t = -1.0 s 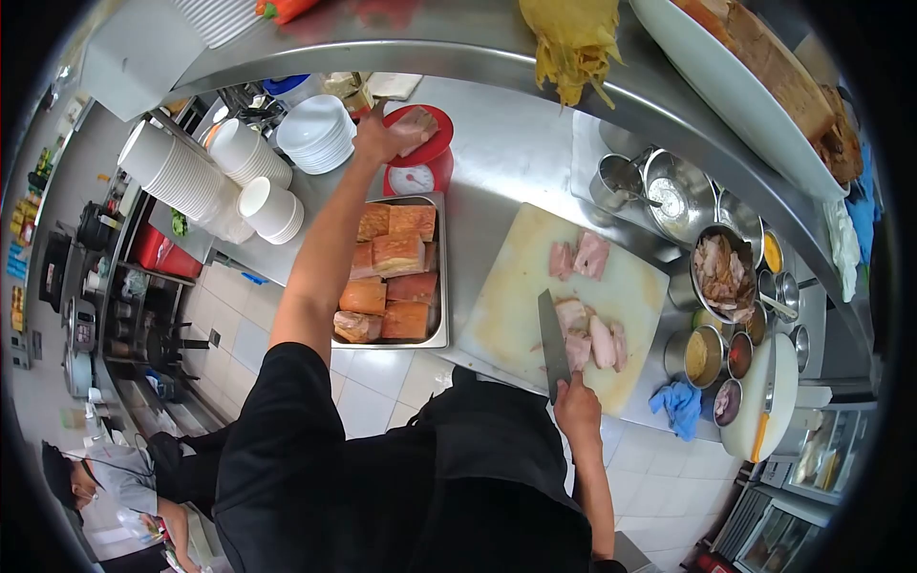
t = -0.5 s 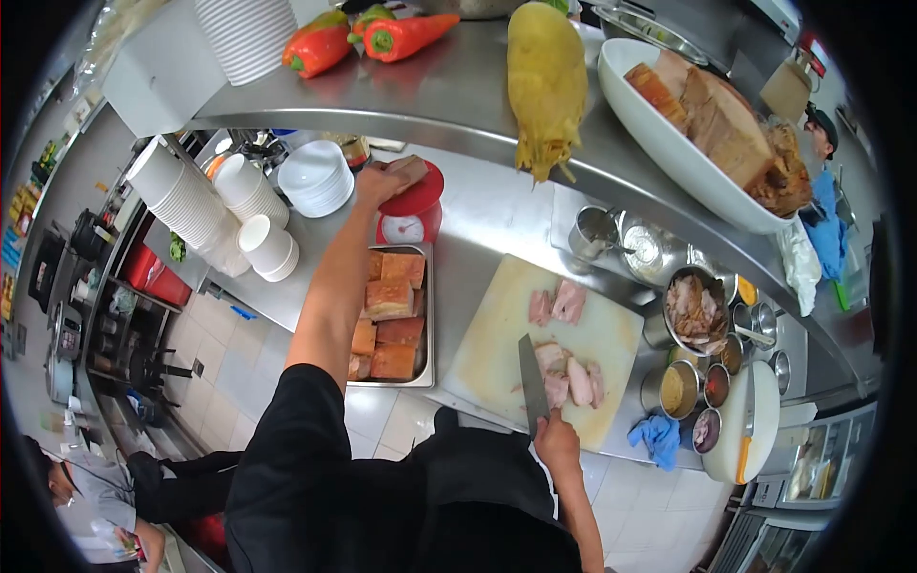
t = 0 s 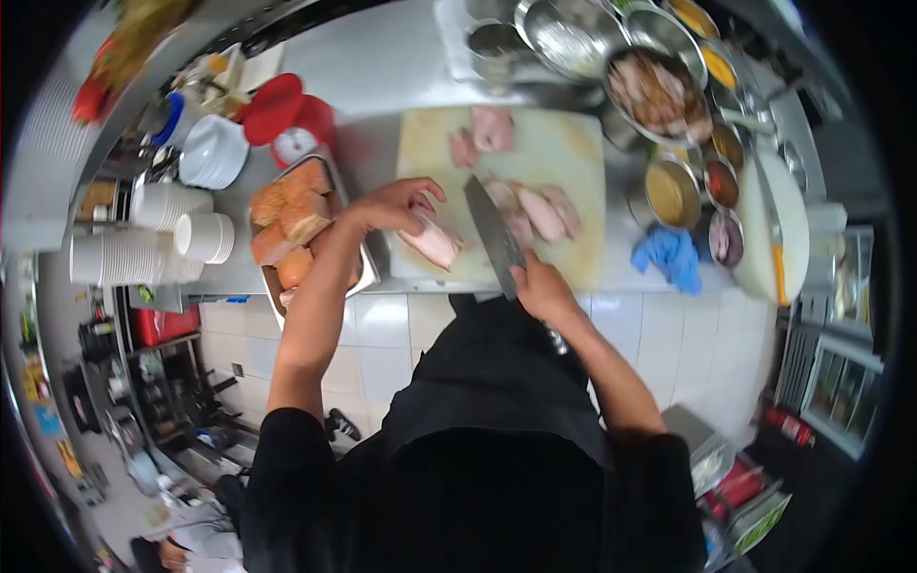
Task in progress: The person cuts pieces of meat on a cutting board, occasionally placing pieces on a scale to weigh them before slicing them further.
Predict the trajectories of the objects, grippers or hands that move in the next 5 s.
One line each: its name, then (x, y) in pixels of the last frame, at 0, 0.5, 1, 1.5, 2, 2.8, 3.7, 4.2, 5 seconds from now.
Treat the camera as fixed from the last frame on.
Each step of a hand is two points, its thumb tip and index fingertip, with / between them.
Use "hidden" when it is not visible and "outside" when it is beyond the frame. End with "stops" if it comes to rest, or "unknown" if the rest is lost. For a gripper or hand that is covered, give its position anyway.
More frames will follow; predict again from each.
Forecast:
large steel chef's knife: (496, 241) (512, 243) (495, 236) (492, 240) (477, 238) (472, 238) (472, 238) (472, 240) (482, 221)
block of pork belly: (430, 238) (474, 243) (466, 243) (468, 244) (363, 225) (275, 100) (279, 102) (280, 190) hidden
left hand: (409, 224)/(438, 195) (474, 251)/(477, 219) (474, 254)/(473, 227) (477, 261)/(460, 202) (312, 237)/(366, 172) (287, 95)/(268, 95) (272, 127)/(271, 89) (294, 208)/(273, 171) (427, 238)/(444, 216)
right hand: (517, 265)/(527, 253) (545, 289)/(540, 273) (526, 292)/(524, 284) (512, 258)/(516, 253) (508, 278)/(508, 260) (504, 275)/(511, 263) (500, 269)/(512, 259) (497, 268)/(511, 258) (522, 238)/(518, 206)

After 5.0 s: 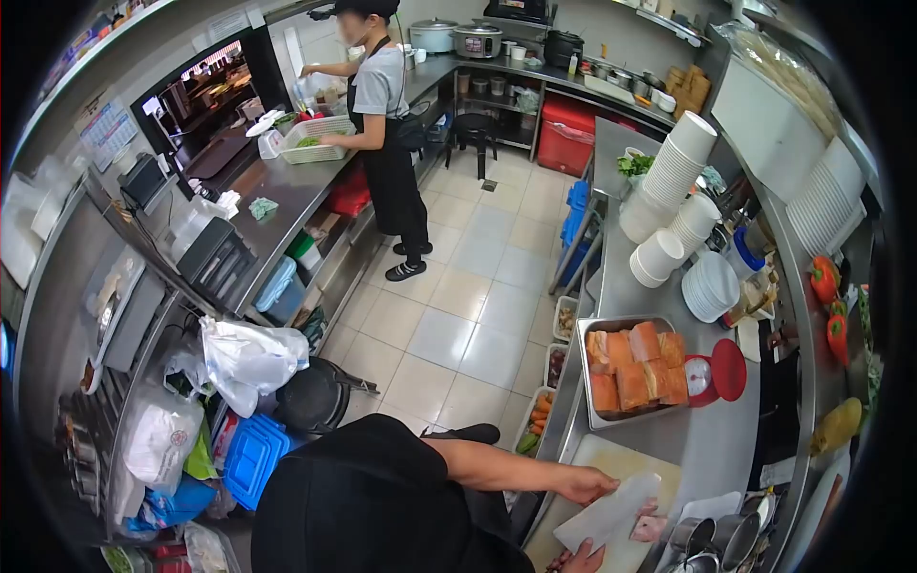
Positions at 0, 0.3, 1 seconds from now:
large steel chef's knife: (605, 517) (585, 531) (599, 568)
left hand: (618, 484)/(622, 495) (588, 506)/(589, 507) (613, 550)/(606, 556)
right hand: (587, 543)/(602, 541) (575, 549)/(576, 543) outside

